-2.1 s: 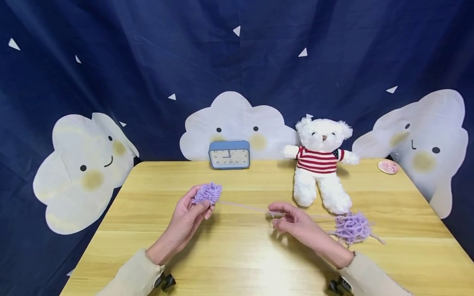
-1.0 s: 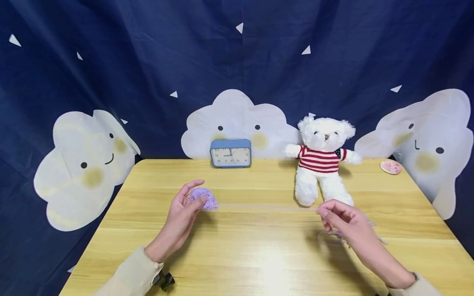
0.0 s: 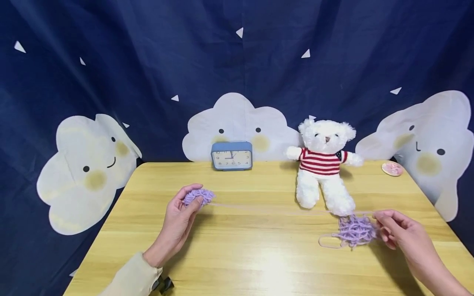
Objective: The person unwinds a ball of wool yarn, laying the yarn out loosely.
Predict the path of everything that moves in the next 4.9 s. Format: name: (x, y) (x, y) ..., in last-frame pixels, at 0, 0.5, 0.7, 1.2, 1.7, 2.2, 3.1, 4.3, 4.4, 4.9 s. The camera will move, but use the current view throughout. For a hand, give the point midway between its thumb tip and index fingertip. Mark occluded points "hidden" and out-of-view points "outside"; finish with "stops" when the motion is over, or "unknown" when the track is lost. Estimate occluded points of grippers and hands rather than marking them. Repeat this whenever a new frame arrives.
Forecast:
purple yarn ball: (199, 197) (200, 198) (203, 197) (206, 198) (210, 200) (213, 201) (209, 201) (201, 198) stops
left hand: (200, 193) (202, 193) (205, 194) (209, 193) (214, 195) (218, 199) (212, 199) (203, 193) stops
right hand: (375, 218) (380, 224) (372, 223) (348, 207) (289, 210) (267, 215) (303, 208) (384, 219) (385, 221) (376, 223)

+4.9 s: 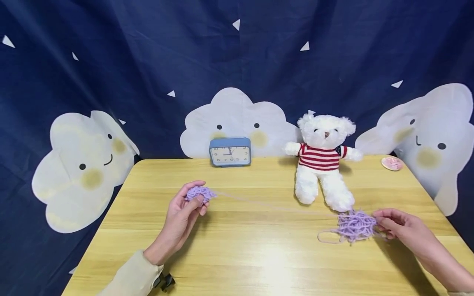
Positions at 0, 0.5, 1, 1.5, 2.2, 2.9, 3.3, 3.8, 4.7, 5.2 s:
left hand: (201, 190) (205, 191) (208, 191) (210, 192) (211, 191) (208, 193) stops
right hand: (375, 219) (364, 209) (330, 204) (296, 206) (274, 214) (319, 201) (348, 204) (373, 211) (371, 216) (371, 205)

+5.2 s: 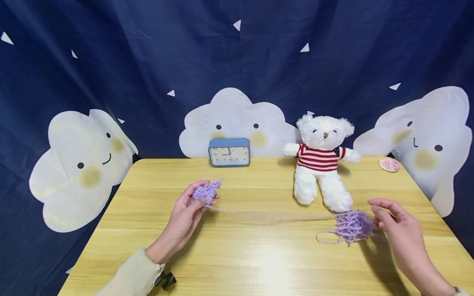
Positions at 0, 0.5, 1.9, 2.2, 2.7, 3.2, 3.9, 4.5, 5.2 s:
purple yarn ball: (206, 192) (206, 192) (202, 194) (201, 197) (197, 200) (197, 202) (196, 197) (199, 194) (202, 194)
right hand: (369, 205) (309, 206) (292, 210) (311, 205) (339, 202) (366, 201) (379, 207) (368, 208) (315, 203)

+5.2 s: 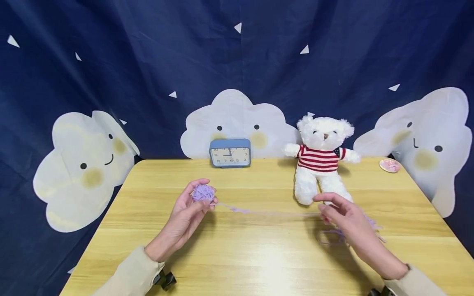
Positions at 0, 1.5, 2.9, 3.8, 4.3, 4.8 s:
right hand: (315, 203) (269, 213) (350, 203) (372, 216) (366, 217) (372, 205)

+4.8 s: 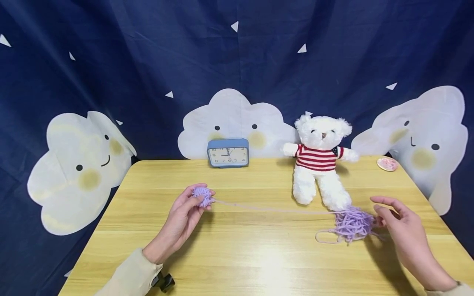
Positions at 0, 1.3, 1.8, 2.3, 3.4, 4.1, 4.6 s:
right hand: (370, 204) (258, 215) (293, 200) (338, 201) (378, 210) (379, 216) (373, 203)

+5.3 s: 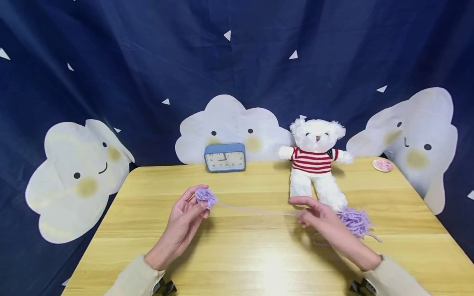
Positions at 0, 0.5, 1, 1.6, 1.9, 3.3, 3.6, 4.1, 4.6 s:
purple yarn ball: (206, 197) (203, 198) (199, 199) (197, 198) (195, 197) (196, 198) (195, 199) (197, 197) (200, 199)
left hand: (205, 196) (203, 196) (199, 195) (198, 195) (198, 193) (196, 194) (196, 193) (196, 194) (197, 198)
right hand: (294, 208) (279, 218) (309, 207) (351, 211) (368, 211) (365, 217) (366, 217) (371, 208) (332, 202)

